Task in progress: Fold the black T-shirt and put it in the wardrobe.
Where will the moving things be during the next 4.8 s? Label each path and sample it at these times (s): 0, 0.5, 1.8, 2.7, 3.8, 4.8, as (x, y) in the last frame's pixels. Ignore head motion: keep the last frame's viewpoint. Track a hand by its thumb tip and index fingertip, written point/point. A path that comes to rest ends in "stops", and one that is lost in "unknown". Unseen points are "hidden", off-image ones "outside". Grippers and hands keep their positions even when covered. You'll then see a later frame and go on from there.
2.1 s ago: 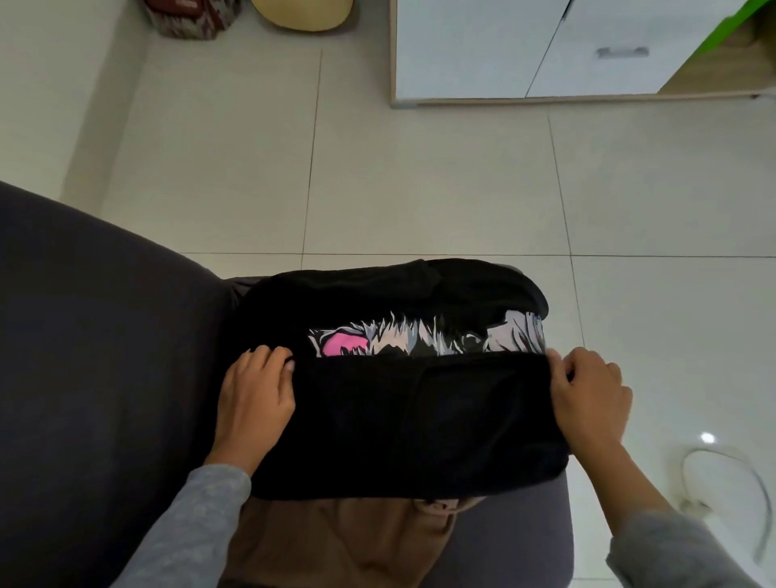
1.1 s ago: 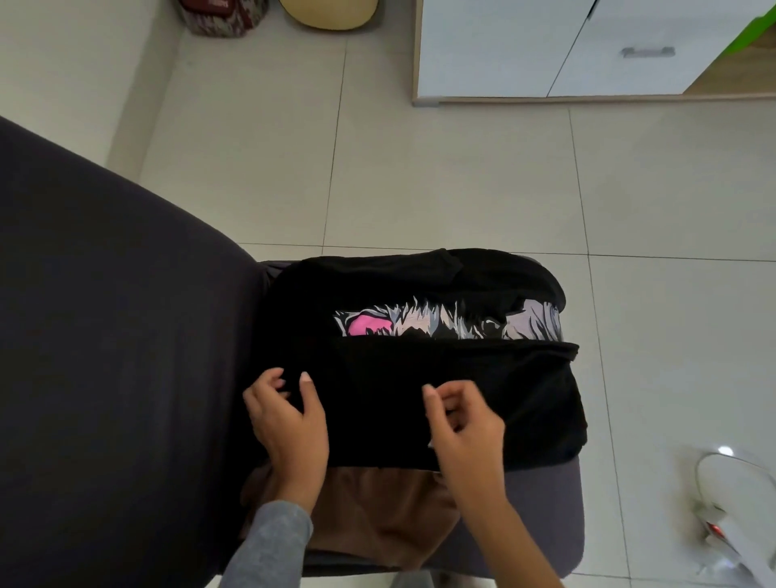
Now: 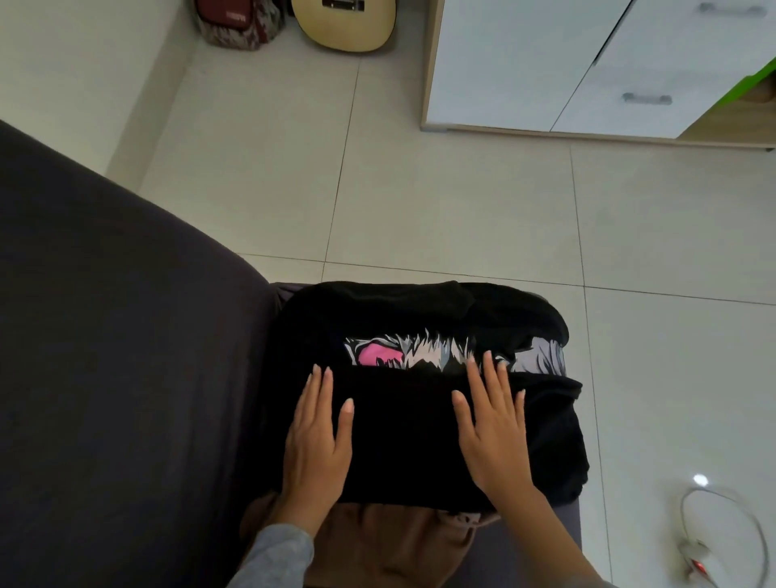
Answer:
black T-shirt: (422, 395) (425, 395) (442, 393) (417, 426) (423, 416) (409, 428)
left hand: (350, 404)/(330, 364) (412, 307)/(386, 263) (370, 287)/(349, 281) (320, 401)/(322, 430) (321, 372)/(342, 358) (311, 446)/(310, 446)
right hand: (460, 395)/(473, 354) (497, 305)/(499, 282) (598, 344)/(590, 348) (396, 415)/(411, 387) (361, 471)/(369, 457) (402, 467)/(406, 459)

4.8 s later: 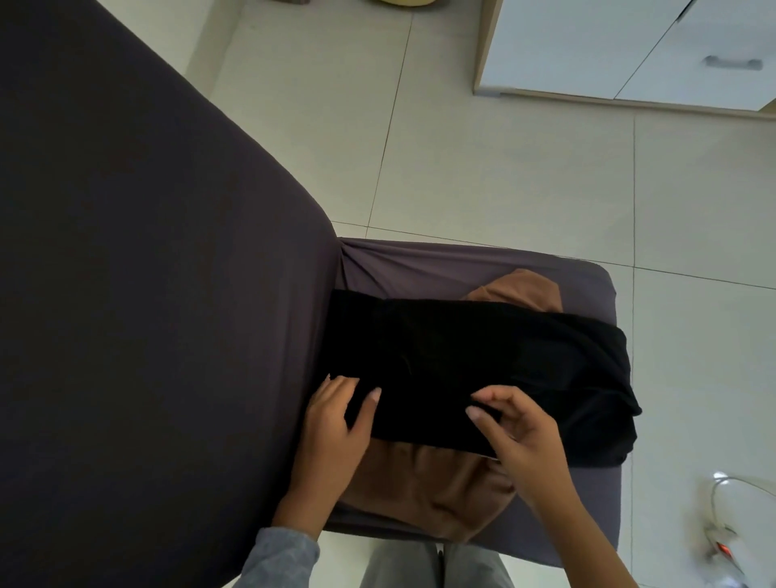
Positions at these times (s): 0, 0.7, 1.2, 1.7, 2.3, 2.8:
black T-shirt: (473, 378) (480, 377) (511, 392) (515, 389) (510, 405) (533, 407)
left hand: (380, 387)/(375, 389) (449, 323)/(450, 317) (530, 318)/(530, 317) (527, 307)/(536, 311) (625, 326)/(608, 324) (625, 321)/(602, 324)
right hand: (465, 413)/(472, 405) (608, 363)/(603, 347) (619, 348)/(621, 350) (629, 327)/(627, 331) (638, 381)/(637, 369) (661, 366)/(640, 374)

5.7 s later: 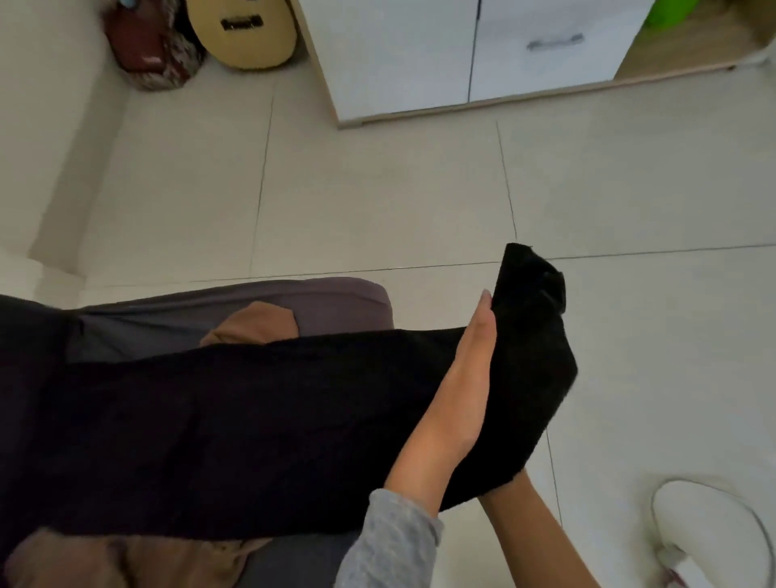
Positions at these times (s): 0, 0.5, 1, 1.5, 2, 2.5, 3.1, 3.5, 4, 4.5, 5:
black T-shirt: hidden hidden (178, 413) (143, 437) (112, 452) (157, 454) (145, 452) (159, 448) (170, 448) (170, 446) (153, 449)

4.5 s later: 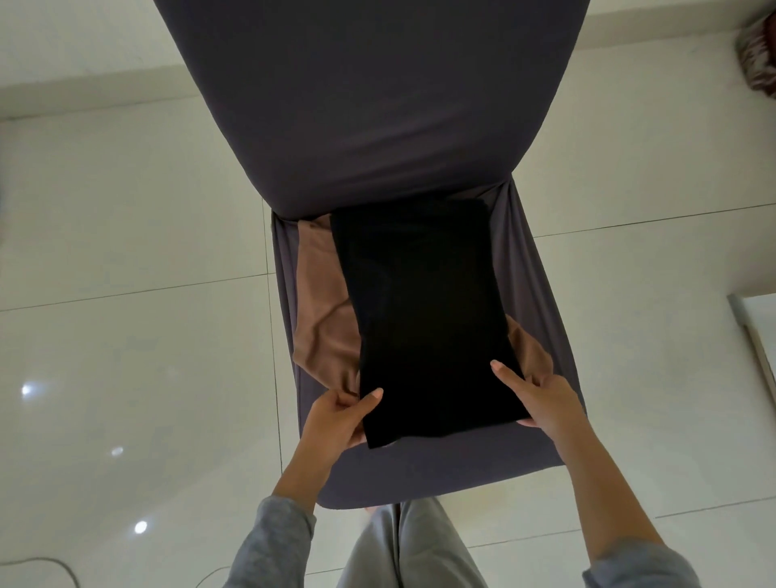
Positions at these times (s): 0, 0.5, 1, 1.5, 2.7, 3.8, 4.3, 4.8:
black T-shirt: (427, 319) (428, 319) (427, 320) (425, 326) (727, 150) hidden hidden hidden
left hand: (380, 389)/(371, 404) (382, 349)/(384, 340) (365, 286)/(378, 295) (374, 240)/(378, 252) outside unknown
right hand: (496, 364)/(515, 386) (476, 345)/(490, 315) (472, 280)/(472, 292) (456, 235)/(460, 251) unknown

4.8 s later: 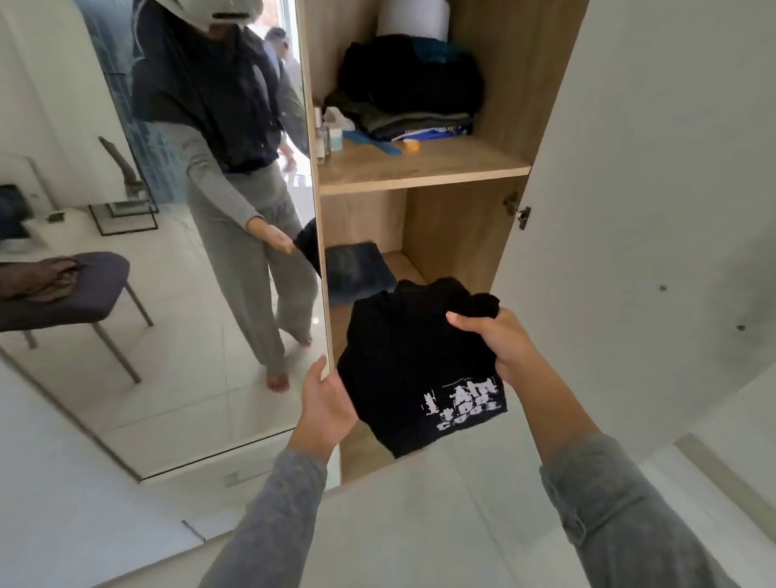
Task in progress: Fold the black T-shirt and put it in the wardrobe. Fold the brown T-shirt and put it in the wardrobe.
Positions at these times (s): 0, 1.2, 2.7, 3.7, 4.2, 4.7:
black T-shirt: (421, 361) (397, 288) (385, 334) (392, 338) (392, 338) hidden
left hand: (329, 353)/(363, 355) (371, 260)/(361, 258) (367, 348)/(350, 337) (381, 268)/(360, 255) (96, 502)/(52, 469) unknown
right hand: (442, 318)/(450, 313) (423, 281)/(427, 285) (402, 335)/(410, 333) (412, 271)/(408, 259) (185, 439)/(184, 391) unknown

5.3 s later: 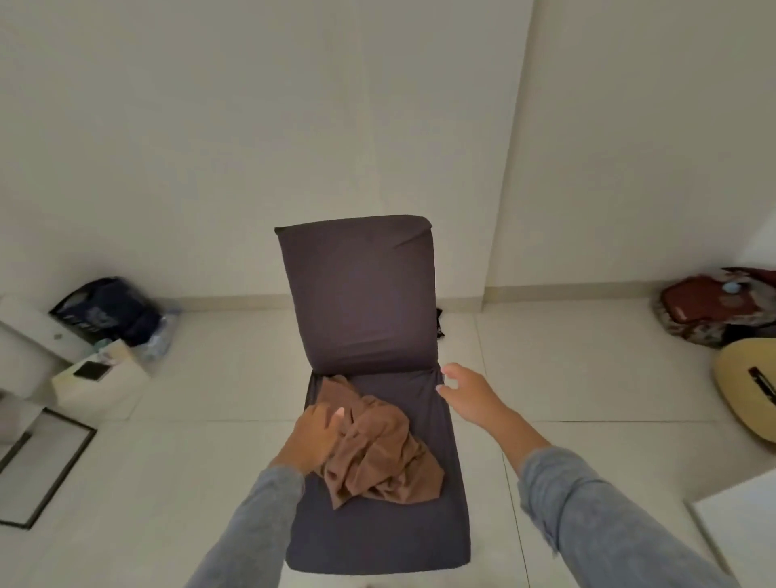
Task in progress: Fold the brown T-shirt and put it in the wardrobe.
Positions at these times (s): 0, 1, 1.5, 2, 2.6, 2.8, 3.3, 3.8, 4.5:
brown T-shirt: (373, 446) (351, 428) (332, 367) (343, 279) (357, 254) (365, 264) (335, 261) (334, 271) (319, 278)
left hand: (339, 412)/(335, 424) (337, 440)/(334, 451) (324, 314)/(325, 326) (343, 205)/(345, 217) (384, 229)/(388, 200) (390, 231)/(404, 223) (321, 155)/(318, 169) (285, 192)/(296, 172) (256, 169)/(264, 164)
right hand: (438, 386)/(441, 370) (385, 434)/(388, 435) (400, 304)/(396, 302) (388, 125)/(389, 130) (394, 66)/(387, 71) (430, 84)/(407, 86) (381, 186)/(398, 195) (446, 178)/(439, 171) (388, 257)/(401, 260)

